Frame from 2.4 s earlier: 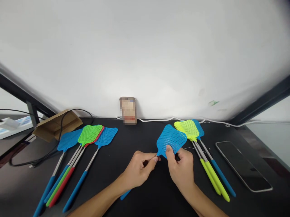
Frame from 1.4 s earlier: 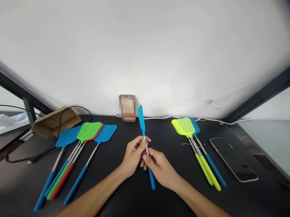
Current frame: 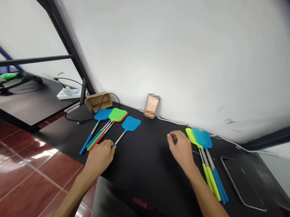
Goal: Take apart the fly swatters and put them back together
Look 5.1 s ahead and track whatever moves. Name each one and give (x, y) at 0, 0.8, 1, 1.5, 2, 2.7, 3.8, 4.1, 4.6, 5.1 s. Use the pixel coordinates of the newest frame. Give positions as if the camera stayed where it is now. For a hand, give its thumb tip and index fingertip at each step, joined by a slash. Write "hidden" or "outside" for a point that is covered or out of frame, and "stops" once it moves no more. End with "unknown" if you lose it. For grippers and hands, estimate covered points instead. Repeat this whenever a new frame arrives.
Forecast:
blue fly swatter head: (131, 124) (200, 124) (195, 123) (206, 124) (203, 120) (173, 122) (178, 130) (180, 132) stops
telescopic metal rod: (120, 138) (180, 136) (176, 136) (181, 138) (185, 144) (164, 153) (155, 156) (156, 157) (157, 158) (161, 146)
blue handle grip: (113, 146) (167, 143) (166, 142) (163, 149) (159, 134) (152, 150) stops
left hand: (113, 144)/(111, 146) (177, 140)/(173, 146) (175, 139)/(172, 146) (174, 142)/(170, 149) (162, 135)/(162, 133) (168, 133)/(168, 139) (170, 137)/(167, 143) (172, 139)/(170, 147) stops
right hand: (171, 136)/(171, 138) (178, 134)/(174, 138) (180, 133)/(176, 135) (186, 133)/(183, 139) (191, 132)/(187, 137) (164, 141)/(168, 150) (172, 139)/(171, 141) (177, 135)/(176, 141) (178, 135)/(173, 143) (181, 137)/(177, 140)

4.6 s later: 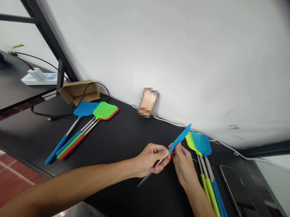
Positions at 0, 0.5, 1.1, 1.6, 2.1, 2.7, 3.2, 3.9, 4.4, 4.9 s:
blue fly swatter head: (181, 137) (181, 138) (176, 132) (178, 131) (179, 136) (176, 131) (189, 141) (181, 135) (211, 135) (166, 138)
telescopic metal rod: (152, 171) (157, 154) (147, 168) (149, 168) (148, 169) (149, 168) (151, 175) (152, 169) (155, 170) (140, 143)
left hand: (172, 151)/(168, 160) (169, 149)/(166, 159) (169, 146)/(166, 156) (168, 147)/(167, 156) (169, 148)/(166, 158) (169, 146)/(167, 156) (173, 156)/(169, 164) (171, 150)/(169, 158) (171, 152)/(169, 159) (154, 131)/(153, 131)
right hand: (179, 143)/(172, 152) (183, 146)/(177, 149) (180, 145)/(176, 150) (174, 145)/(170, 146) (178, 147)/(172, 150) (178, 144)/(174, 150) (179, 147)/(179, 152) (182, 147)/(178, 147) (206, 139)/(205, 147) (176, 143)/(182, 140)

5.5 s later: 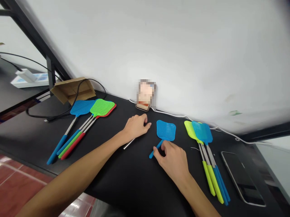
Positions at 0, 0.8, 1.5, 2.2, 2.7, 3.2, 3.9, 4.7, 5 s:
telescopic metal rod: (133, 140) (148, 141) (146, 120) (147, 119) (148, 119) (151, 121) (156, 126) (156, 129) (157, 126)
blue handle grip: (155, 149) (160, 144) (163, 142) (163, 141) (164, 141) (165, 142) (169, 142) (167, 140) (164, 143)
left hand: (150, 123)/(145, 123) (152, 131)/(145, 134) (145, 113)/(146, 119) (146, 115)/(145, 117) (148, 114)/(147, 117) (155, 120)/(153, 123) (155, 118)/(154, 123) (157, 123)/(156, 128) (160, 124)/(160, 132)
right hand: (156, 146)/(164, 153) (158, 145)/(162, 149) (162, 142)/(163, 141) (163, 142)/(163, 138) (164, 141)/(164, 137) (165, 141)/(165, 138) (166, 142)/(166, 140) (165, 139)/(167, 146) (162, 140)/(161, 145)

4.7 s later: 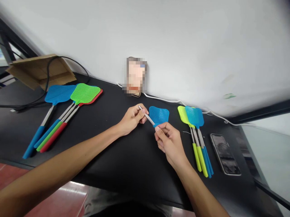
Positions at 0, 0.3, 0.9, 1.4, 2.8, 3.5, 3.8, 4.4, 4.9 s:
blue fly swatter head: (159, 115) (159, 115) (159, 115) (159, 115) (160, 115) (177, 103) (175, 104) (177, 102) (175, 101)
telescopic metal rod: (147, 116) (148, 113) (162, 126) (180, 126) (146, 114) (154, 120) (156, 122) (158, 120) (157, 119)
blue handle grip: (157, 128) (153, 130) (135, 143) (133, 143) (129, 141) (131, 143) (130, 143) (130, 140) (131, 140)
left hand: (148, 109)/(147, 115) (151, 111)/(151, 119) (161, 128)/(154, 138) (161, 133)/(151, 141) (148, 110)/(151, 118) (157, 122)/(157, 121) (158, 125)/(158, 123) (157, 123)/(158, 123) (158, 122)/(161, 122)
right hand: (156, 126)/(158, 132) (153, 127)/(152, 132) (167, 120)/(161, 125) (211, 111)/(201, 119) (154, 115)/(169, 110) (173, 110)/(174, 116) (172, 112)/(170, 117) stops

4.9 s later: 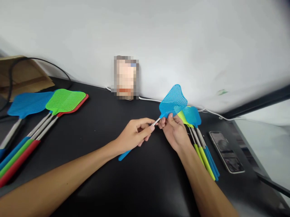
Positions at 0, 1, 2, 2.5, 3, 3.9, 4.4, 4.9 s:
blue fly swatter head: (173, 101) (169, 106) (173, 107) (171, 109) (166, 103) (191, 116) stops
telescopic metal rod: (155, 123) (151, 124) (149, 129) (151, 128) (174, 139) (193, 138) (201, 137) (201, 137)
blue handle grip: (127, 153) (126, 154) (125, 151) (130, 160) (180, 160) (212, 162) stops
red fly swatter: (50, 126) (50, 126) (50, 126) (50, 126) (50, 126) (50, 126) (55, 131) (98, 121)
red handle grip: (19, 162) (19, 162) (19, 162) (19, 162) (19, 162) (33, 155) (41, 151) (89, 149)
left hand: (156, 127)/(159, 125) (154, 126)/(159, 127) (153, 125)/(159, 130) (156, 127)/(159, 134) (162, 140)/(166, 141) (38, 158)/(38, 148) (45, 152)/(28, 167) unknown
right hand: (170, 113)/(168, 120) (165, 116)/(163, 126) (166, 117)/(173, 128) (166, 117)/(165, 125) (174, 159)/(173, 149) (181, 135)/(180, 127) (154, 131)/(150, 130) (154, 132)/(149, 132)

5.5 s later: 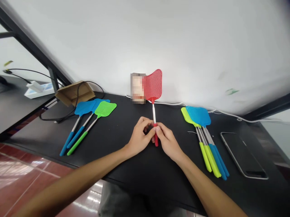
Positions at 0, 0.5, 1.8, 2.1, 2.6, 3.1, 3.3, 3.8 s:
red fly swatter: (154, 108) (152, 116) (155, 119) (151, 117) (155, 122) (159, 127) (159, 125) (157, 124)
red handle grip: (156, 136) (148, 140) hidden (156, 125) (146, 137) stops
left hand: (157, 128)/(157, 127) (152, 118)/(157, 124) (154, 120)/(159, 121) (152, 119)/(152, 120) (156, 121)/(157, 125) (157, 128)/(156, 135) (157, 126)/(157, 133) (156, 125)/(155, 133)
right hand: (158, 125)/(151, 128) (150, 133)/(146, 138) unknown

